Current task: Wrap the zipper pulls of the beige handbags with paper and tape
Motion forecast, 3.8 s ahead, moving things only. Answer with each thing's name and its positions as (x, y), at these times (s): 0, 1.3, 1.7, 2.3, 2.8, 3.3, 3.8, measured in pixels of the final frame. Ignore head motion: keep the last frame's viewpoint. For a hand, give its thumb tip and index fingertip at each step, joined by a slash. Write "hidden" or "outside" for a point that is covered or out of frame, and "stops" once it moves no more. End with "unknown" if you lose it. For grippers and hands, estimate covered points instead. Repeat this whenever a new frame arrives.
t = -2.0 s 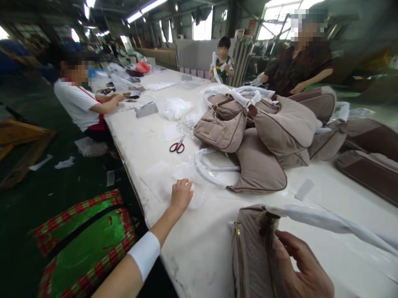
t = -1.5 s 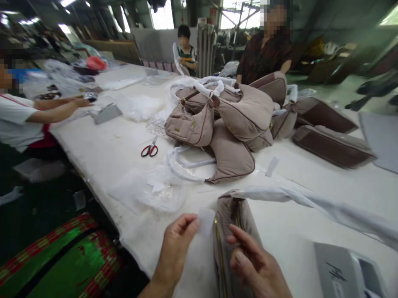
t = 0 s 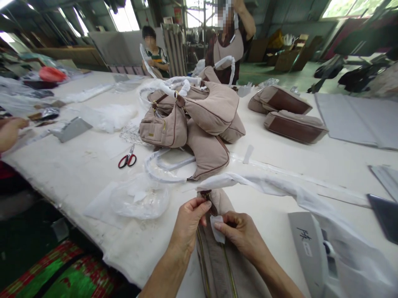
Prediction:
beige handbag with wrapped strap: (224, 257) (217, 251) (215, 248) (211, 243) (208, 242) (211, 241) (213, 243)
small white wrapping paper: (218, 228) (196, 206) (189, 212) (179, 202) (171, 203) (176, 200) (179, 200)
left hand: (211, 201)/(209, 202) (201, 199)/(204, 200) (197, 200)/(198, 202) (193, 199)/(195, 202) (190, 199)/(190, 200) stops
right hand: (217, 222)/(221, 232) (206, 195)/(204, 202) (201, 199)/(198, 204) (200, 198)/(197, 200) (191, 200)/(179, 193) (194, 202)/(191, 202) (195, 203)/(195, 204)

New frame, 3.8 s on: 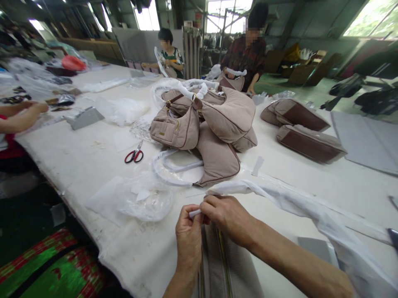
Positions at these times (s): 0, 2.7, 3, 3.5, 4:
beige handbag with wrapped strap: (224, 265) (225, 244) (227, 260) stops
small white wrapping paper: (195, 214) (191, 215) (198, 214) (201, 216) (203, 224)
left hand: (204, 209)/(200, 210) (203, 211)/(194, 208) (204, 212)/(200, 211) (206, 217)/(202, 213) (210, 217)/(208, 220)
right hand: (206, 215)/(205, 216) (202, 217)/(206, 213) (209, 218)/(206, 212) (216, 221)/(210, 216) (215, 226)/(213, 223)

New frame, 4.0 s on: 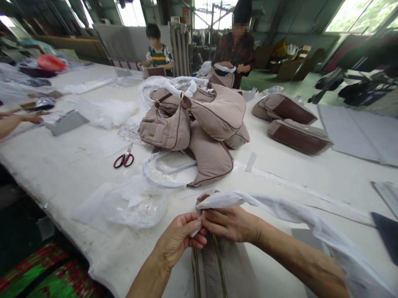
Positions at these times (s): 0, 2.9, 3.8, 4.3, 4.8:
beige handbag with wrapped strap: (221, 265) (235, 269) (226, 278) (229, 273) (224, 260)
small white wrapping paper: (196, 228) (211, 218) (207, 225) (211, 226) (203, 234)
left hand: (203, 221)/(202, 223) (215, 222)/(213, 226) (213, 224)/(215, 224) (213, 227)/(213, 226) (207, 225)/(206, 223)
right hand: (209, 229)/(207, 226) (286, 265)/(283, 267) (215, 224)/(214, 227) (215, 225)/(219, 222) (211, 226)/(203, 220)

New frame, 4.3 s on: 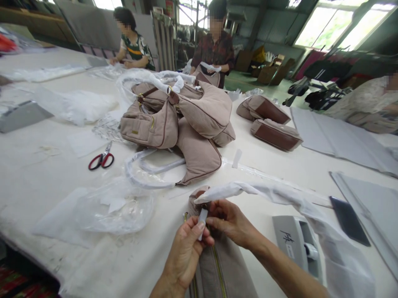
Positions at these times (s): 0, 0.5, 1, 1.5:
beige handbag with wrapped strap: (221, 265) (216, 253) (209, 257) (208, 264)
small white wrapping paper: (202, 222) (195, 231) (194, 219) (193, 220)
left hand: (204, 222)/(204, 221) (198, 222)/(197, 219) (195, 222)/(197, 216) (192, 211)/(194, 215)
right hand: (206, 221)/(210, 217) (202, 222)/(194, 217) (208, 220)/(199, 206) (197, 217)/(197, 218)

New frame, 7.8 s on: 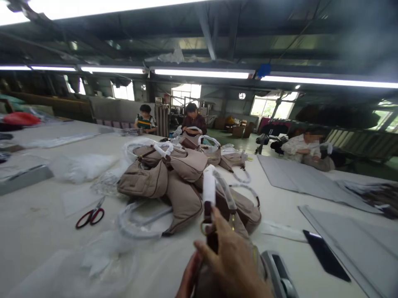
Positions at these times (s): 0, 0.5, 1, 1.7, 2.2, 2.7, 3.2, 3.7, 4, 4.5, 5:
beige handbag with wrapped strap: (230, 265) outside outside outside outside outside outside outside outside outside outside
small white wrapping paper: hidden hidden hidden hidden hidden (111, 251) (193, 278) outside outside (158, 296) (154, 296)
right hand: (206, 239)/(212, 203) (237, 254)/(237, 256) (255, 293)/outside (156, 262)/(155, 263) (101, 269)/(94, 271) (102, 249)/(105, 256) (192, 271)/(194, 272) (168, 290)/(184, 257) (164, 290)/(181, 259) (176, 270)/(172, 257) (173, 278)/(167, 279)

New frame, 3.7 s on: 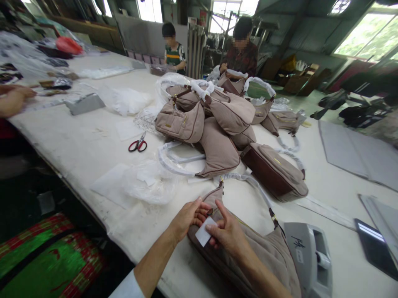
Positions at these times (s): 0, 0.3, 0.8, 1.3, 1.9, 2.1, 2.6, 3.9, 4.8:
beige handbag with wrapped strap: (249, 257) (246, 255) (242, 253) (242, 250) (246, 248) (245, 249) (237, 257) (228, 266) (226, 271)
small white wrapping paper: (206, 232) (202, 232) (195, 223) (191, 220) (192, 217) (196, 216) (206, 208) (189, 223) (179, 230)
left hand: (201, 197)/(210, 209) (200, 200)/(209, 210) (200, 226)/(198, 210) (195, 223)/(191, 216) (195, 219)/(192, 212) (201, 218)/(198, 212) (212, 210)/(210, 204) (191, 220)/(188, 219) (177, 213)/(182, 229)
right hand: (206, 224)/(217, 201) (202, 223)/(214, 201) (213, 212)/(208, 199) (208, 215)/(203, 214) (213, 211)/(209, 209) (209, 212)/(205, 212) (230, 225)/(230, 224) (194, 222)/(198, 227) (186, 227)/(188, 234)

